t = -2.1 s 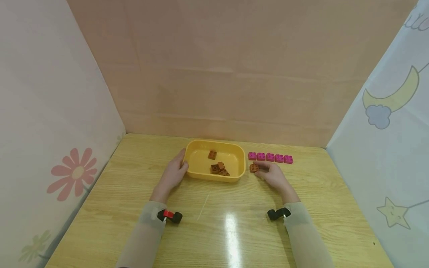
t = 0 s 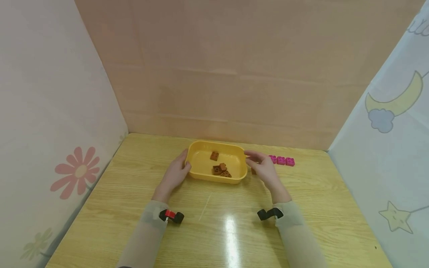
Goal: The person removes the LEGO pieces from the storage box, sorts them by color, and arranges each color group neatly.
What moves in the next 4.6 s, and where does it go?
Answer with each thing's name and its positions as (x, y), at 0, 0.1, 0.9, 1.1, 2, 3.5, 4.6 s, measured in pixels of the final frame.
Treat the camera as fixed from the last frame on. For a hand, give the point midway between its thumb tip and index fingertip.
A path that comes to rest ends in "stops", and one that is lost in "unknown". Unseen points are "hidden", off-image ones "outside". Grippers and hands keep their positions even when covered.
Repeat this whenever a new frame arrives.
brown square LEGO brick: (214, 156) (214, 156) (214, 156) (214, 156) (214, 156) (216, 153) (227, 155)
right hand: (249, 157) (245, 156) (220, 154) (218, 155) (216, 157) (218, 153) (231, 154)

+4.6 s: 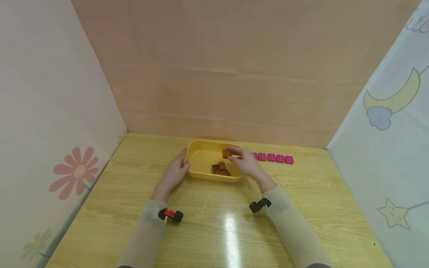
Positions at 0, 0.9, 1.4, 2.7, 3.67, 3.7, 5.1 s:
brown square LEGO brick: (227, 153) (250, 158) (265, 165) (266, 169) (264, 168) (264, 168) hidden
right hand: (230, 153) (256, 157) (270, 165) (272, 168) (271, 168) (271, 168) (249, 154)

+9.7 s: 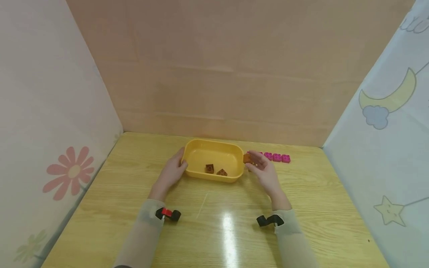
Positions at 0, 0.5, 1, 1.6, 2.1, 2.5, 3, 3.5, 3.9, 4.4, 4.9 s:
brown square LEGO brick: (247, 159) (271, 161) (274, 168) stops
right hand: (252, 158) (275, 162) (279, 168) (277, 168) (276, 167) (276, 167) (277, 167) (277, 167) (277, 161) (238, 161) (220, 164)

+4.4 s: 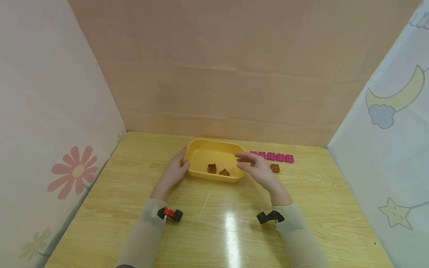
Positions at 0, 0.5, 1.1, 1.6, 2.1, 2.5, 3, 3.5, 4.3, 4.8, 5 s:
brown square LEGO brick: (225, 173) (225, 173) (223, 170) (222, 169) (221, 168) (220, 167) (220, 166) (220, 163) (240, 153) (270, 161) (274, 164)
right hand: (240, 161) (222, 164) (223, 160) (227, 170) (224, 169) (222, 169) (222, 167) (222, 165) (245, 155) (275, 162) (279, 165)

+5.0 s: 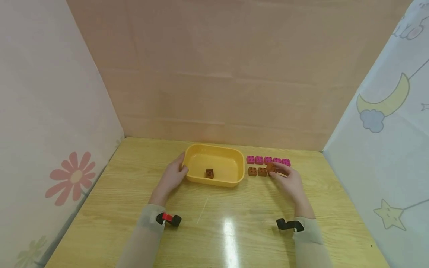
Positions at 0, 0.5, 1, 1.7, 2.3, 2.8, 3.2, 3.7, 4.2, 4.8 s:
brown square LEGO brick: (271, 167) (284, 169) (285, 173) stops
right hand: (277, 168) (290, 169) (292, 173) (288, 172) (288, 171) (290, 171) (291, 170) (279, 160) (244, 157) (216, 166)

